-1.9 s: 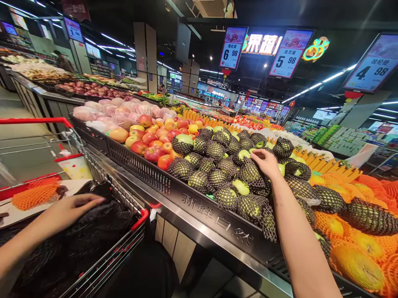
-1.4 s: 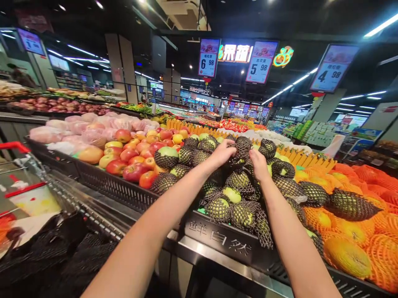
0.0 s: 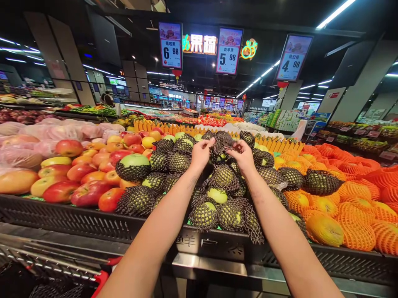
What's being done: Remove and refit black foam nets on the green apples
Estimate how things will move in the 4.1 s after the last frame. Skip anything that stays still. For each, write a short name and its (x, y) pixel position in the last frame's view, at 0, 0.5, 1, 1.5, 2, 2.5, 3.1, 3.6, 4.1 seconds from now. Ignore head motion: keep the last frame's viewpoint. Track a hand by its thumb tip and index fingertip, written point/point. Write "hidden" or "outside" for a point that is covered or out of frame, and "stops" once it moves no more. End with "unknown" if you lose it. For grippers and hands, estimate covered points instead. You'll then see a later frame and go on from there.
black foam net: (222, 145) (223, 145) (228, 144) (229, 144) (228, 146) (231, 148) (235, 147) (219, 139) (223, 142)
green apple: hidden hidden hidden hidden (197, 156) (204, 137) (213, 144) (200, 140) (205, 141)
left hand: (214, 137)/(212, 148) (210, 142)/(210, 152) (210, 161)/(206, 160) (192, 169)/(196, 172) (195, 164)/(204, 153) (205, 132)/(209, 136) (205, 136)/(214, 137) (190, 135)/(202, 133) (195, 133)/(208, 135)
right hand: (225, 148)/(233, 147) (224, 149)/(228, 146) (227, 149)/(230, 147) (227, 148)/(230, 146) (226, 149)/(230, 146) (232, 153)/(238, 144) (231, 151)/(236, 136) (226, 148)/(222, 149) (226, 148)/(228, 147)

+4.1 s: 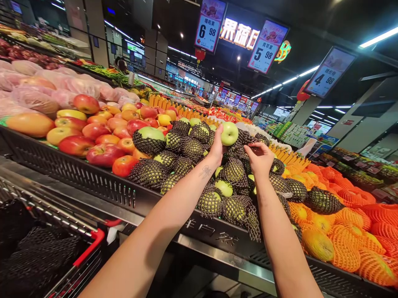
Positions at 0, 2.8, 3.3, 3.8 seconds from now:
black foam net: (244, 139) (253, 144) (244, 143) (247, 144)
green apple: (228, 133) (254, 144) (246, 145) (246, 145)
left hand: (221, 123)/(230, 129) (239, 142)/(243, 144) (239, 137)/(234, 141) unknown

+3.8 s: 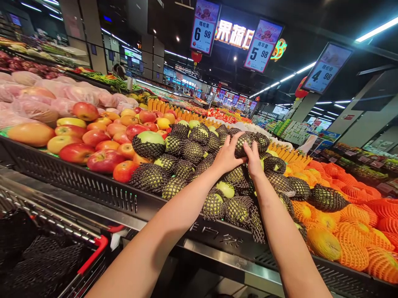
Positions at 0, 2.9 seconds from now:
right hand: (245, 142)/(246, 137) outside

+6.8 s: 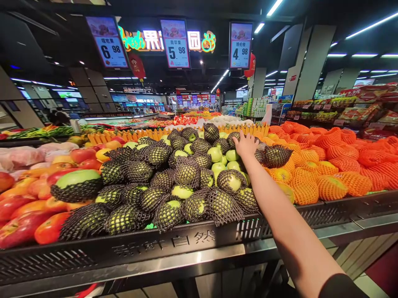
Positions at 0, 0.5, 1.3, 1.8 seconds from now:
black foam net: hidden hidden (216, 145) (222, 138)
right hand: (234, 136)/(241, 132) (226, 133)/(232, 128) (218, 148)/(219, 138) (222, 142)/(226, 138)

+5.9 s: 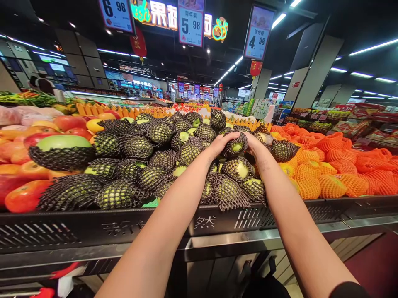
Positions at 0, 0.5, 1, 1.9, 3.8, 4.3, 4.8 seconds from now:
black foam net: (235, 145) (229, 138) (233, 140) (230, 134) (241, 126) (238, 134) (238, 134)
green apple: (236, 147) (229, 140) (232, 142) (230, 135) (241, 128) (238, 135) (238, 135)
green apple: hidden (238, 151) (238, 151) (238, 151) (234, 145) (217, 120) (219, 121)
left hand: (239, 131)/(240, 136) (229, 123)/(233, 125) (230, 127)/(233, 129) (230, 125)/(226, 135) (233, 155)/(237, 137) (227, 124)/(213, 113) (228, 128)/(216, 110)

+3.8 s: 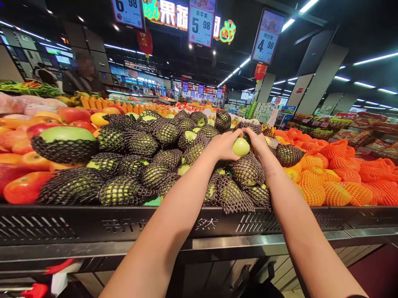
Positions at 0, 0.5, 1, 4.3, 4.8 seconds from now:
black foam net: (249, 128) (245, 135) (245, 135) hidden hidden
green apple: (241, 147) (226, 121) (228, 121) hidden hidden
black foam net: hidden hidden hidden (166, 153) (245, 125)
left hand: (238, 157)/(243, 139) (234, 126)/(220, 113) (235, 129)/(224, 111) (166, 163)/(156, 165) (243, 138)/(248, 137)
right hand: (242, 129)/(245, 131) (230, 145)/(232, 141) unknown

